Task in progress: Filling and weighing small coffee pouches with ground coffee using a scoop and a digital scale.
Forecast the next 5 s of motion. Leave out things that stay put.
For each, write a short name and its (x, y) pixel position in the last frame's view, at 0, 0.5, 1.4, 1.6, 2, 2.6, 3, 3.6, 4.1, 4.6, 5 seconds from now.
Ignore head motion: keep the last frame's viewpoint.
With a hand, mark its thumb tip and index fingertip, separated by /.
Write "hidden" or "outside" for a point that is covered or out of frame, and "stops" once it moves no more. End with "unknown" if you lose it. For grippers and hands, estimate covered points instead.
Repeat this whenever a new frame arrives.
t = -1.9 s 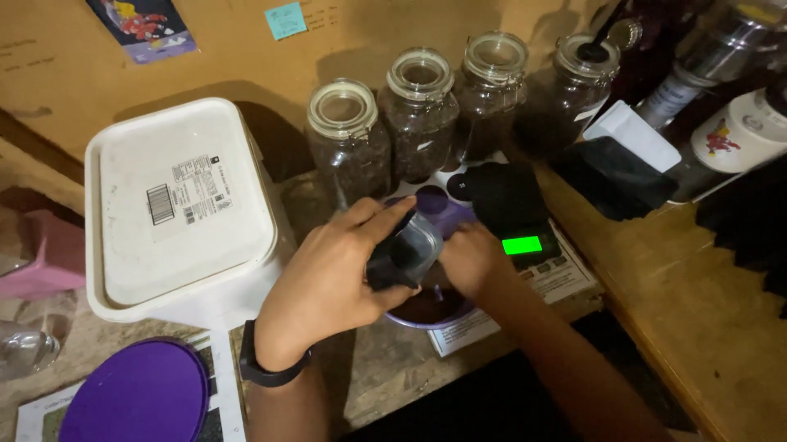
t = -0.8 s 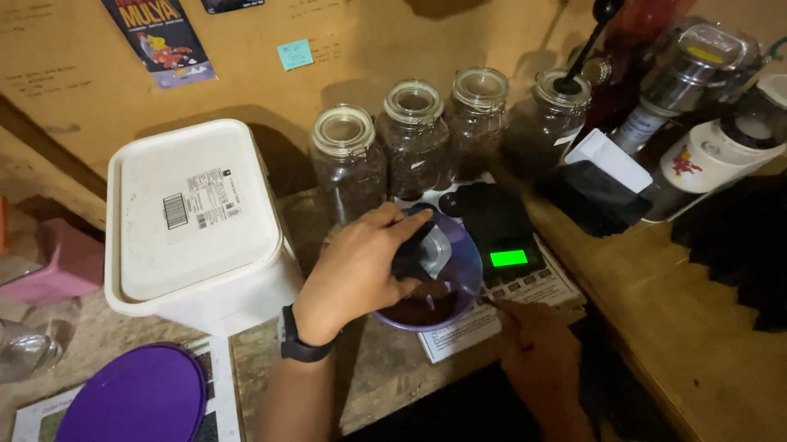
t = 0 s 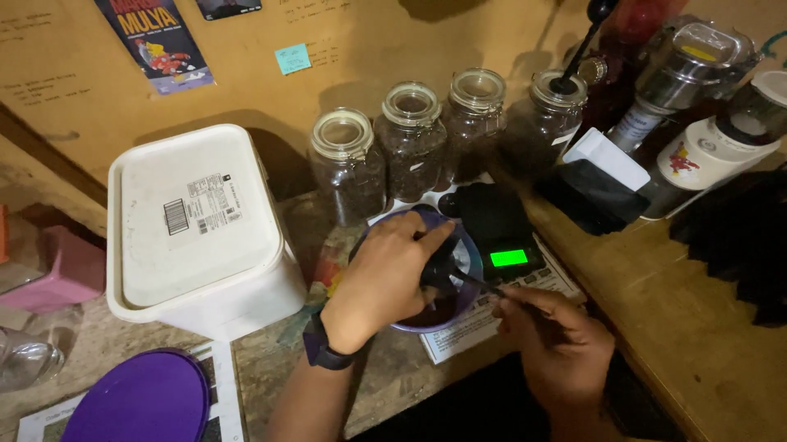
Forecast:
small black coffee pouch: (443, 263) (452, 268) (432, 258) (417, 247) (407, 238) (461, 267) (437, 260) (405, 242) (449, 263) (437, 261) (413, 248)
long black spoon: (482, 285) (473, 284) (511, 263) (519, 265) (508, 273) (479, 286) (495, 266) (499, 260) (475, 280) (495, 262) (513, 258)
left hand: (427, 287)/(452, 220) (435, 293)/(459, 230) (422, 285)/(431, 212) (403, 273)/(418, 206) (393, 264)/(409, 195) (438, 298)/(468, 228) (420, 286)/(442, 215) (393, 270)/(402, 195) (432, 290)/(452, 217) (426, 289)/(439, 214) (403, 277)/(410, 201)
right hand: (502, 307)/(508, 290) (477, 293)/(476, 284) (552, 271)/(551, 271) (560, 282)/(562, 278) (527, 300)/(537, 293) (474, 290)/(474, 282) (531, 269)/(529, 264) (532, 280)/(527, 277) (480, 289)/(486, 281) (531, 261)/(518, 262) (558, 266)/(553, 261)

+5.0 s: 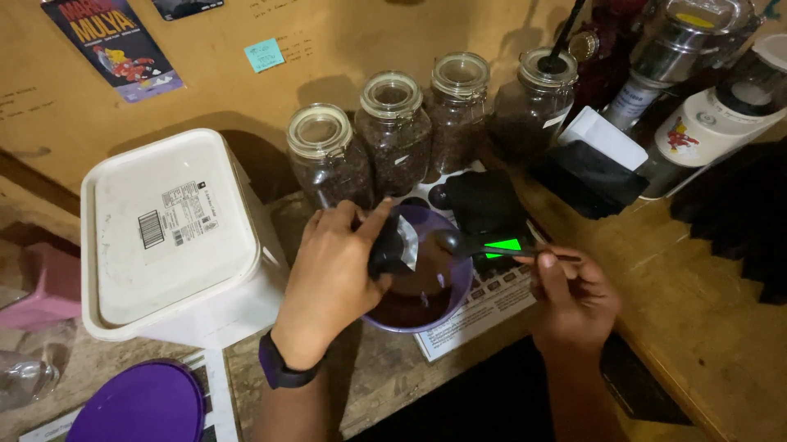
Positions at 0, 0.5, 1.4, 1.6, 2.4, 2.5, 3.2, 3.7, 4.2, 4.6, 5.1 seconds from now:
small black coffee pouch: (393, 246) (397, 245) (404, 249) (393, 236) (397, 233) (393, 229) (465, 161) (492, 152) (492, 157) (497, 163) (489, 161)
long black spoon: (498, 250) (498, 255) (489, 248) (504, 249) (500, 247) (472, 267) (485, 304) (493, 299) stops
left hand: (385, 275)/(387, 197) (389, 276)/(392, 196) (397, 275)/(408, 199) (383, 264)/(389, 187) (394, 262)/(399, 179) (394, 263)/(396, 177) (504, 189)/(460, 125) (522, 176)/(484, 127) (534, 186)/(481, 127) (531, 195)/(479, 132) (521, 189)/(478, 136)
right hand: (545, 257)/(540, 252) (547, 278)/(550, 271) (545, 251)/(537, 260) (548, 263)/(546, 258) (547, 277)/(547, 272) (511, 288)/(506, 282) (494, 313)/(504, 289) (490, 298)/(497, 292) (493, 298)/(497, 297) stops

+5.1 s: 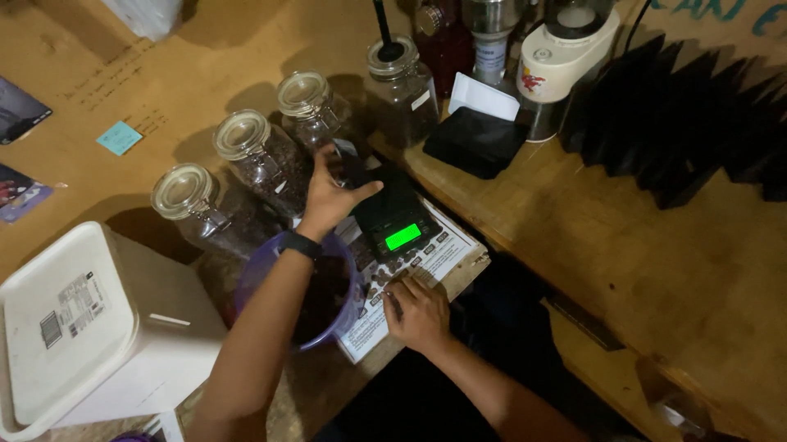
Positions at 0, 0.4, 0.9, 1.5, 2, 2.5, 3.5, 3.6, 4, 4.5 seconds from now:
small black coffee pouch: (348, 166) (326, 184) (225, 241) (234, 245) (233, 254) (231, 255) (292, 257) (294, 257) (301, 261) (277, 259)
long black spoon: (387, 295) (377, 292) (361, 284) (333, 277) (337, 274) (361, 276) (313, 272) (302, 271) (317, 264) (344, 246)
left hand: (382, 182)/(335, 146) (348, 206)/(322, 144) (233, 268)/(214, 203) (239, 274)/(223, 207) (236, 283)/(220, 213) (237, 285)/(220, 216) (289, 290)/(284, 221) (294, 291)/(286, 221) (300, 291)/(293, 224) (275, 286)/(269, 221)
right hand: (383, 292)/(386, 292) (381, 291)/(385, 293) (370, 317)/(372, 273) (343, 295)/(345, 285) (367, 287)/(339, 272) (380, 298)/(377, 278) (325, 278)/(322, 268) (318, 280)/(312, 268) (321, 270)/(324, 257) (373, 237)/(373, 243)

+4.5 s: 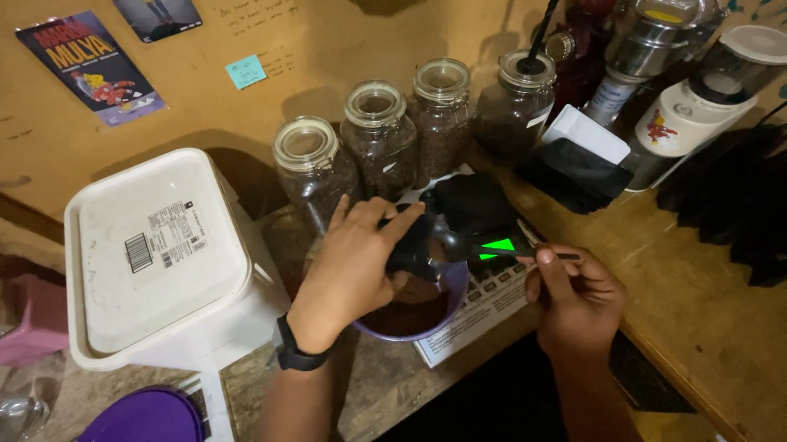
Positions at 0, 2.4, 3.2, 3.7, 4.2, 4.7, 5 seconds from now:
small black coffee pouch: (413, 247) (455, 167) stops
left hand: (399, 274)/(420, 206) (478, 194)/(448, 149) (487, 195)/(439, 142) (484, 196)/(441, 142) (482, 194)/(444, 140) stops

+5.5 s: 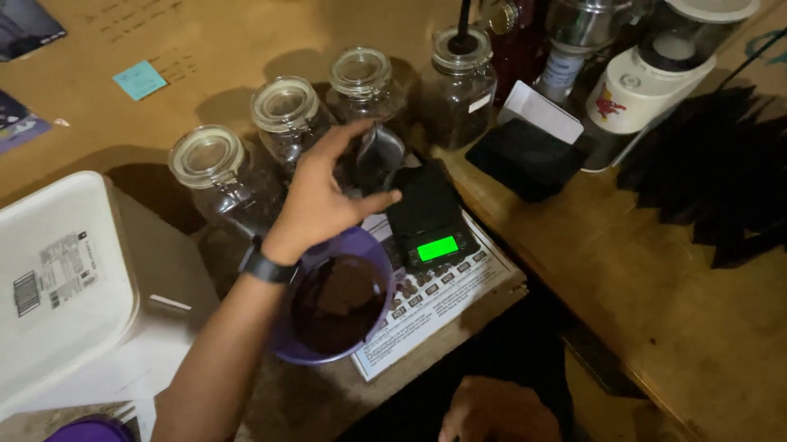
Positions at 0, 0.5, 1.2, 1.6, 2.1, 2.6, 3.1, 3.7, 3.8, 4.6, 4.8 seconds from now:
small black coffee pouch: (374, 160) (259, 255) (256, 285) (259, 292) (255, 292) (255, 293) (263, 289) (273, 285) (274, 284) (278, 278) (278, 276)
long black spoon: hidden (426, 376) (365, 325) (370, 324) (391, 323) (387, 327) (390, 326) (396, 318) stops
left hand: (398, 195)/(377, 124) (270, 279)/(260, 205) (256, 316)/(258, 238) (260, 322)/(261, 249) (257, 323)/(255, 248) (256, 323)/(255, 249) (265, 320)/(264, 246) (274, 317)/(275, 243) (274, 316)/(276, 242) (278, 310)/(279, 236) (278, 308)/(279, 232)
right hand: (441, 400)/(440, 426) (405, 386)/(406, 352) (362, 350)/(353, 334) (396, 347)/(381, 334) (409, 338)/(408, 326) (405, 338)/(399, 331) (405, 337)/(405, 327) (414, 331)/(411, 318) (419, 330)/(416, 316) (430, 332)/(425, 321) (430, 333)/(425, 323)

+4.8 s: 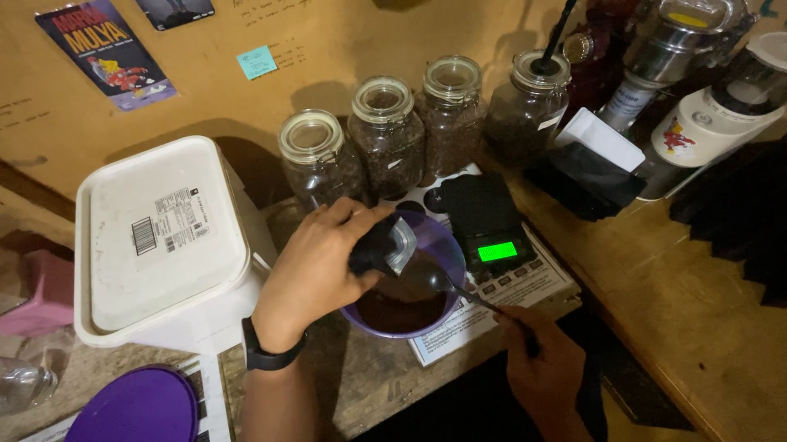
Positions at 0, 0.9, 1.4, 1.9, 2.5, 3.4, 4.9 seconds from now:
small black coffee pouch: (384, 246) (385, 243) (414, 258) (428, 279) (407, 267) (392, 246) (456, 170)
long black spoon: (477, 300) (479, 288) (478, 289) (448, 304) (477, 272) (489, 273) (475, 298)
left hand: (377, 276)/(392, 205) (376, 274)/(392, 208) (397, 283)/(425, 224) (408, 306)/(437, 245) (392, 297)/(418, 231) (387, 277)/(400, 208) (481, 201)/(454, 143)
right hand: (509, 319)/(505, 309) (516, 310)/(511, 303) (502, 307)/(505, 299) (441, 308)/(436, 300) (515, 279)/(510, 275) (547, 283)/(541, 280) (469, 309)/(479, 290)

